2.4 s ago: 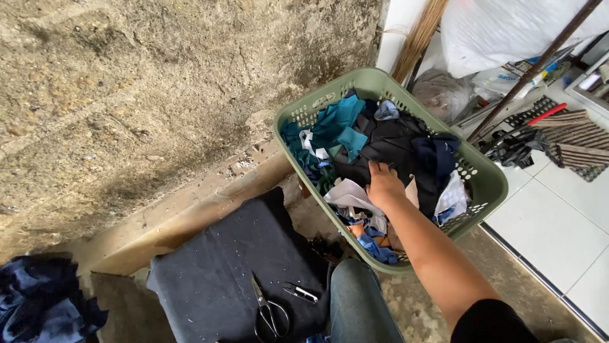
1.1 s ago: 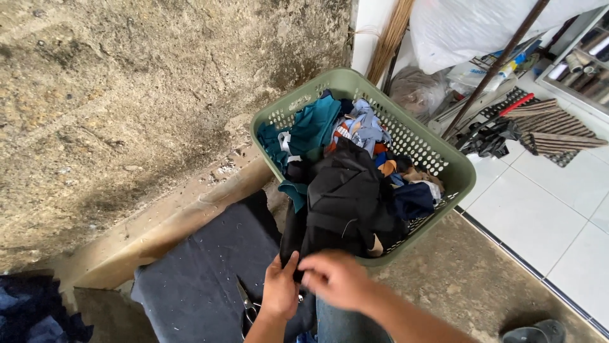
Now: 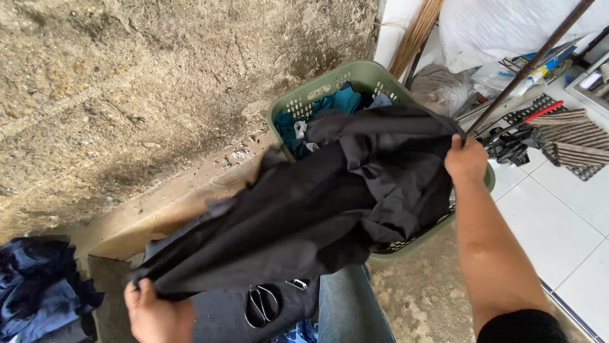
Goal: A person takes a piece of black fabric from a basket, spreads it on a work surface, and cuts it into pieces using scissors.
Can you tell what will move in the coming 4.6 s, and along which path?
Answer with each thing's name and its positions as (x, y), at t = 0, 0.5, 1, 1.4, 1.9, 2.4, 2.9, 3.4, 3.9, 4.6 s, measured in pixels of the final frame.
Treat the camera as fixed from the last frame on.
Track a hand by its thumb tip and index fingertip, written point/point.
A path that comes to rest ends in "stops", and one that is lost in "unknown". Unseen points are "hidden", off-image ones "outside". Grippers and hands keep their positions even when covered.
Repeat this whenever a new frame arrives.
large black fabric piece: (319, 205) (304, 212) (292, 232) (292, 233) (287, 221) (303, 225) (287, 249) (267, 244) (247, 248) (204, 291)
small thread snips: (297, 284) (297, 284) (297, 284) (297, 284) (297, 284) (297, 284) (297, 284) (297, 284) (297, 284) (284, 276)
right hand: (454, 136)/(459, 150) (473, 146)/(475, 152) (376, 210)/(384, 175) (399, 211)/(386, 205) (487, 138)/(473, 124) (524, 148)/(516, 138) (367, 181)/(377, 162) (288, 256)/(275, 246) (306, 251)/(308, 224) (291, 281)/(288, 261)

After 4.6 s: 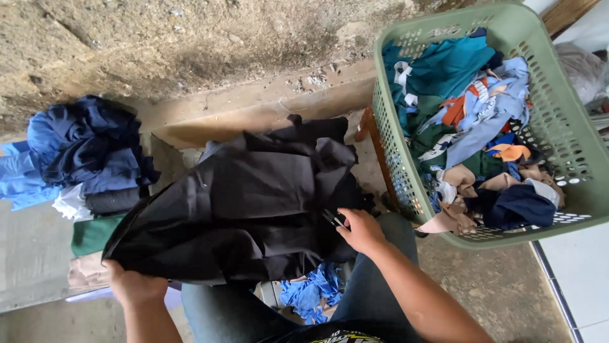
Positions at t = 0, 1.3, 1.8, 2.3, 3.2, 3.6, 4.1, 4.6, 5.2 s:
large black fabric piece: (252, 205) (251, 226) (252, 235) (266, 234) (269, 230) (265, 233) (253, 243) (259, 249) (258, 260)
small thread snips: (335, 220) hidden (304, 199) (371, 219) (344, 217) (333, 224) (319, 236) (315, 237) (325, 228)
left hand: (108, 256)/(132, 235) (174, 274)/(166, 258) (174, 283)/(191, 250) (205, 309)/(191, 311) (212, 267)/(192, 259) (196, 273)/(185, 274) (170, 283)/(172, 285) (190, 283)/(167, 278) (163, 331)/(170, 332)
right hand: (338, 226)/(339, 207) (312, 280)/(313, 277) (292, 214)/(307, 205) (367, 234)/(374, 230) (339, 233)/(353, 228) (336, 230)/(339, 228) (317, 246)/(329, 240) (307, 246)/(324, 245) (309, 237)/(321, 240)

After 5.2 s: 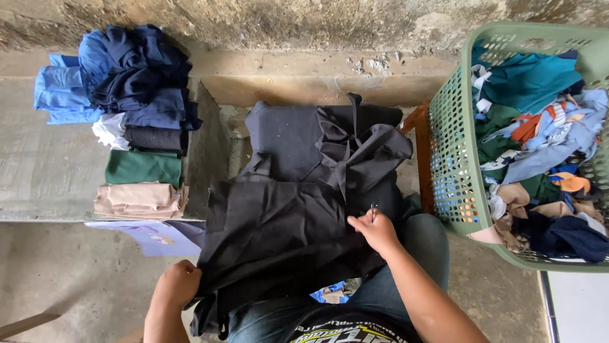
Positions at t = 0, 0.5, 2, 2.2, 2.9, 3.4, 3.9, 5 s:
large black fabric piece: (295, 229) (304, 226) (309, 219) (308, 219) (291, 214) (290, 212) (303, 212) (302, 221)
large black-handled scissors: hidden hidden (342, 195) (342, 195) hidden hidden hidden (368, 226)
small thread snips: (373, 212) (373, 183) (391, 202) (393, 192) (311, 161) (292, 143) stops
left hand: (193, 273)/(197, 276) (300, 225)/(294, 208) (306, 242)/(299, 233) (302, 245)/(299, 239) (299, 249)/(298, 242) (297, 248)/(299, 239) (295, 244)/(295, 235) (297, 253)/(297, 243)
right hand: (350, 219)/(359, 225) (351, 190)/(363, 191) (387, 203)/(390, 200) (389, 196)/(396, 195) (307, 163)/(318, 162) (296, 148)/(307, 138) (351, 204)/(353, 204) (373, 236)/(382, 240)

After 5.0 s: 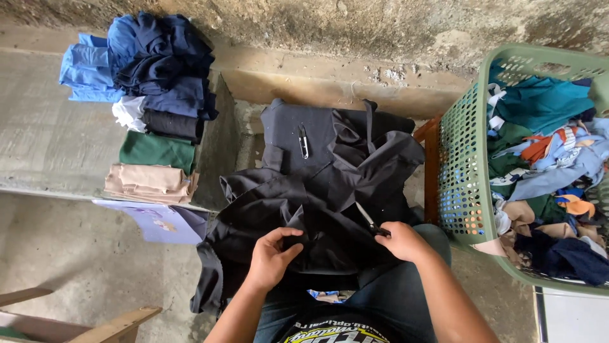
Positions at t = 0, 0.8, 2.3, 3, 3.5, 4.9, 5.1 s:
large black-handled scissors: (373, 225) (372, 305) (385, 276) (369, 283) (366, 280) (359, 282) (358, 283)
left hand: (302, 245)/(302, 235) (312, 241)/(315, 227) (337, 258)/(344, 238) (342, 264)/(355, 242) (344, 267)/(356, 245) (341, 269)/(352, 252) (341, 270)/(351, 253)
right hand: (376, 237)/(384, 242) (384, 311)/(359, 292) (387, 303)/(368, 266) (360, 295)/(347, 275) (356, 293)/(346, 281) (360, 299)/(366, 306) (362, 301)/(367, 308)

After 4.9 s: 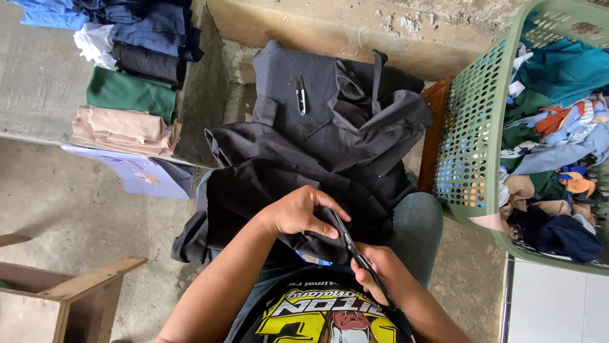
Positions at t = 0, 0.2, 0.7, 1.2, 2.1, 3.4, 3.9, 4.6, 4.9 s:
large black-handled scissors: (357, 254) (355, 254) (375, 238) (384, 207) (437, 210) (360, 236) stops
left hand: (337, 238)/(349, 220) (336, 239)/(348, 222) (334, 244)/(351, 220) (334, 246)/(356, 216) (332, 220)/(344, 185) (333, 223)/(346, 183) (333, 222)/(344, 187) (334, 223)/(344, 192) (333, 224)/(344, 194)
right hand: (356, 271)/(359, 275) (357, 272)/(359, 276) (364, 260)/(362, 252) (355, 218)/(367, 199) (402, 202)/(426, 195) (349, 260)/(359, 213) stops

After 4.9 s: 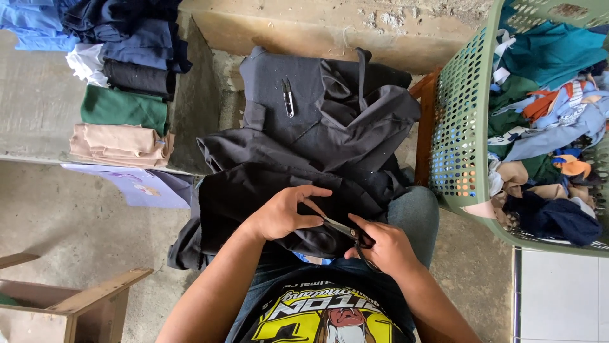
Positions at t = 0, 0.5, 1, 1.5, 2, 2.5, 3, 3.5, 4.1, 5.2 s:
large black fabric piece: (300, 177) (300, 178) (300, 179) (306, 185) (301, 191) (299, 192) (298, 191) (299, 194) (306, 185) (311, 178)
large black-handled scissors: (353, 234) (354, 235) (367, 217) (424, 210) (417, 207) (368, 178) (361, 183) (373, 208) (399, 178) (436, 159)
left hand: (322, 222)/(333, 192) (322, 224)/(334, 194) (330, 225)/(338, 196) (293, 198)/(277, 168) (250, 213)/(219, 184) (210, 201)/(208, 202) (225, 200)/(228, 199) (220, 230)/(213, 229) (274, 213)/(272, 205) (236, 183)/(238, 178)
right hand: (342, 256)/(348, 213) (343, 256)/(350, 216) (341, 238)/(351, 208) (390, 220)/(403, 205) (396, 215)/(415, 210) (354, 193)/(371, 175) (349, 196)/(355, 179) (363, 224)/(366, 205) (380, 185)/(389, 173) (414, 164)/(437, 147)

